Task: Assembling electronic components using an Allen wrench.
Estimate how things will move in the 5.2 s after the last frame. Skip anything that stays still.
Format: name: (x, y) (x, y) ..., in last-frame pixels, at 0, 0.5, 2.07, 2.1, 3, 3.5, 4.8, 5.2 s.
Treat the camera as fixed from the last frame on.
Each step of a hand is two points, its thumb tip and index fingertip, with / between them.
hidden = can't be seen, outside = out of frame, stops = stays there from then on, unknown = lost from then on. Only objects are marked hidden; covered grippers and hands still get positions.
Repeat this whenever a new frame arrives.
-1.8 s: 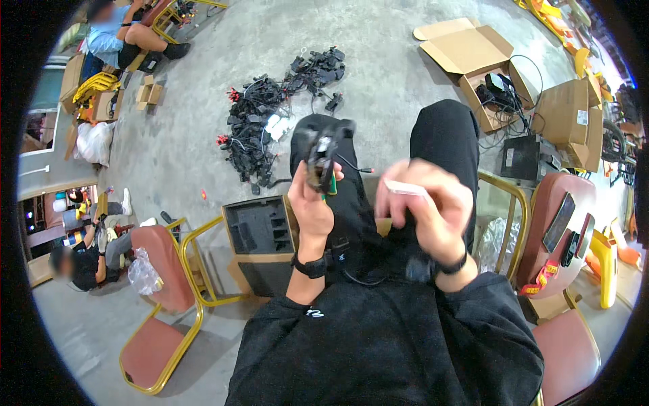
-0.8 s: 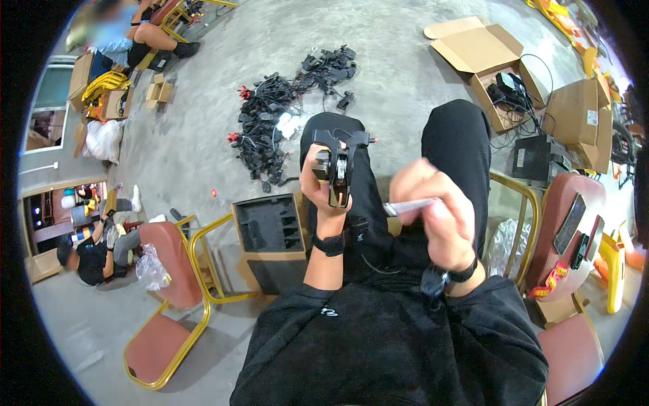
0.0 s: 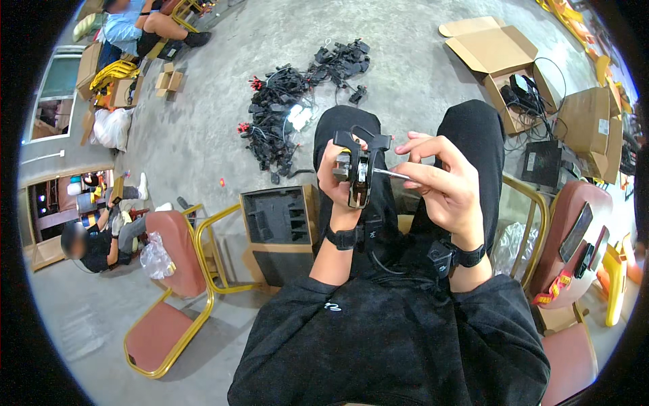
silver Allen wrench: (398, 176) (404, 178) (403, 193) stops
black electronic component with cable: (362, 150) (368, 155) (371, 171) stops
green and yellow handled pliers: (344, 167) (349, 170) (350, 179) stops
left hand: (355, 168)/(353, 147) (358, 174)/(353, 147) (364, 167)/(356, 144) (363, 167)/(356, 144) (352, 166)/(357, 147) (364, 179)/(359, 151) (362, 167)/(358, 149) (360, 168)/(358, 147)
right hand: (401, 185)/(392, 168) (404, 183)/(397, 171) (410, 203)/(396, 187) (409, 204)/(395, 188) (420, 198)/(394, 178) (420, 197)/(394, 185) (410, 193)/(398, 179) (395, 198)/(391, 206)

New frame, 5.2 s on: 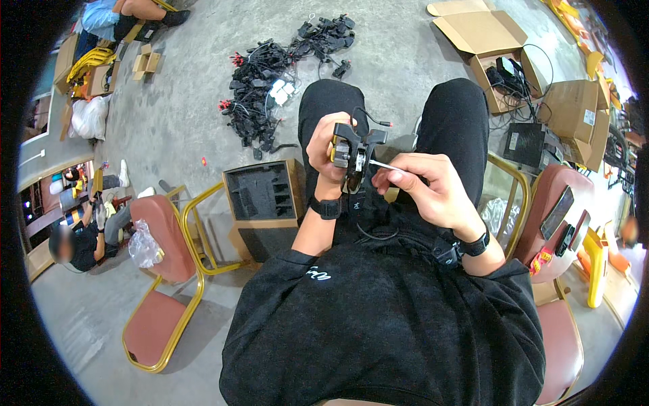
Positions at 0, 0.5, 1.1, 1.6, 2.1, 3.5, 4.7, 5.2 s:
silver Allen wrench: (391, 168) (387, 170) (394, 186) (417, 131) (402, 137) (365, 167) (365, 161) (370, 165)
black electronic component with cable: (359, 145) (356, 148) (358, 151) (355, 149) (368, 148) (341, 141) (341, 143) (352, 139)
green and yellow handled pliers: (338, 151) (335, 154) (337, 158) (335, 156) (342, 154) (319, 151) (318, 152) (324, 153)
left hand: (351, 144)/(348, 123) (345, 143)/(347, 124) (346, 146)/(347, 124) (356, 143)/(346, 123) (360, 152)/(347, 124) (321, 154)/(328, 136) (335, 151)/(329, 137) (346, 159)/(335, 133)
right hand: (387, 175)/(382, 182) (391, 169)/(387, 202) (398, 166)/(395, 201) (398, 143)/(381, 134) (364, 170)/(364, 138) (362, 178)/(371, 171) (373, 149)/(387, 191) (366, 179)/(367, 177)

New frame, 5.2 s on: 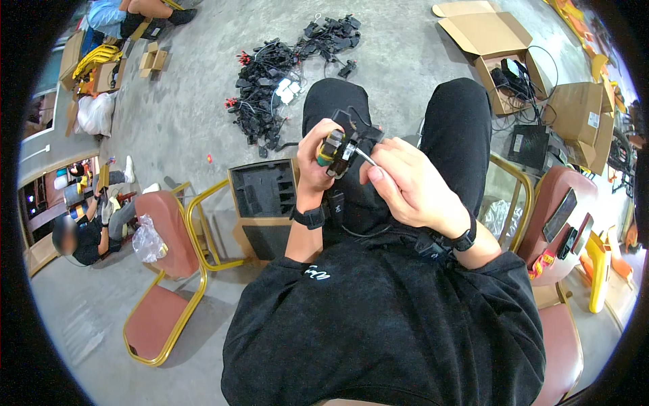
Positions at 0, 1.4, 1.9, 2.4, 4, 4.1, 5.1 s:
silver Allen wrench: (371, 162) (383, 170) (381, 177) (387, 176) (387, 172) (386, 171) (383, 181)
black electronic component with cable: (355, 137) (362, 150) (350, 153) (367, 153) (364, 149) (364, 149) (364, 162)
green and yellow handled pliers: (328, 150) (335, 157) (328, 162) (338, 157) (337, 156) (336, 156) (336, 165)
left hand: (349, 156)/(338, 132) (348, 163)/(346, 134) (340, 161)/(342, 138) (354, 166)/(350, 132) (350, 165)/(348, 131) (349, 165)/(347, 131) (349, 170)/(348, 137)
right hand: (368, 176)/(368, 175) (380, 174)/(380, 197) (377, 186)/(375, 196) (382, 179)/(390, 173) (382, 180)/(388, 172) (381, 180)/(388, 172) (382, 186)/(370, 213)

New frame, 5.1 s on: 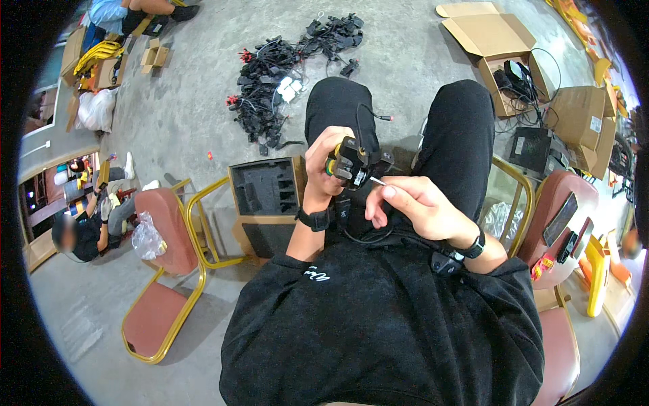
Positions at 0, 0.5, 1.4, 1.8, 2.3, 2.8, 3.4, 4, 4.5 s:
silver Allen wrench: (384, 184) (393, 198) (382, 190) (385, 194) (370, 188) (367, 174) (360, 166) (363, 162) (366, 177)
black electronic component with cable: (365, 163) (367, 174) (362, 169) (352, 167) (351, 162) (336, 145) (322, 137) (338, 132) (324, 136)
green and yellow handled pliers: (337, 165) (339, 172) (335, 170) (331, 175) (330, 171) (318, 160) (305, 152) (320, 151) (306, 150)
left hand: (350, 171)/(350, 138) (357, 162)/(350, 142) (355, 161)/(350, 141) (349, 160)/(346, 142) (343, 163)/(345, 141) (333, 156)/(337, 128) (322, 159)/(332, 127) (337, 160)/(333, 133) (327, 156)/(330, 127)
right hand: (383, 188)/(370, 216) (387, 201)/(383, 213) (372, 199)/(370, 208) (382, 203)/(373, 206) (371, 198)/(369, 183) (371, 170)/(357, 201) (362, 176)/(349, 186) (363, 173)/(364, 163) (369, 172)/(362, 206)

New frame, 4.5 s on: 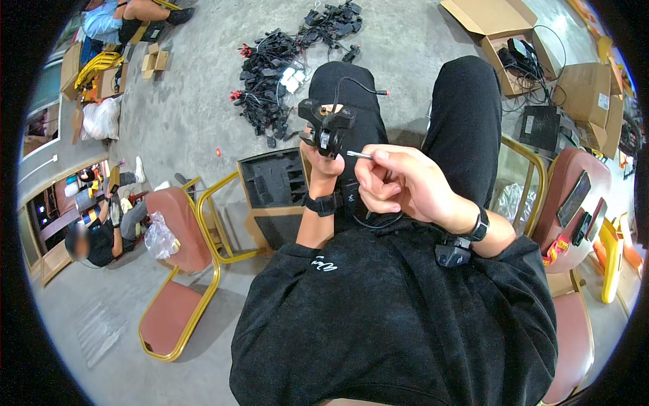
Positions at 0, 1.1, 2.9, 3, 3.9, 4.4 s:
silver Allen wrench: (367, 156) (356, 143) (368, 139) (366, 134) (368, 135) (359, 146)
black electronic component with cable: (327, 122) (332, 118) (345, 108) (343, 105) (344, 109) (328, 110)
green and yellow handled pliers: (309, 137) (313, 132) (325, 125) (324, 122) (326, 127) (312, 126)
right hand: (369, 152)/(365, 187) (367, 155)/(361, 139) (368, 152)/(371, 139) (367, 148)/(366, 131) (375, 135)/(390, 165) (362, 161)/(365, 153)

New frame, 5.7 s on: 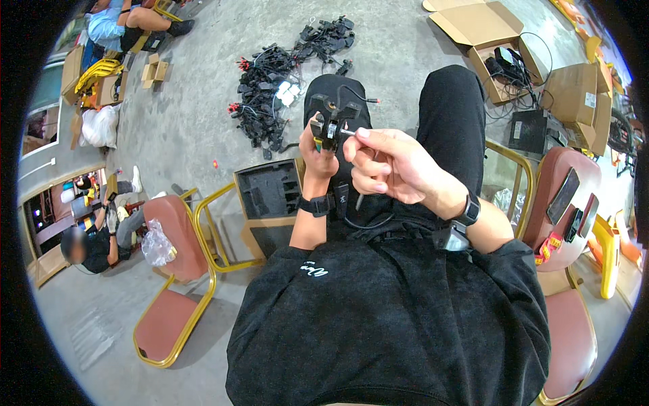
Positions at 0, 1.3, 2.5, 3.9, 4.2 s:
left hand: (327, 138)/(335, 120) (330, 136)/(333, 118) (329, 143)/(337, 125) (332, 144)/(337, 126) (337, 147)/(330, 120)
right hand: (362, 130)/(350, 159) (362, 141)/(352, 160) (359, 158)/(356, 149) (357, 143)/(350, 161) (357, 151)/(359, 140)

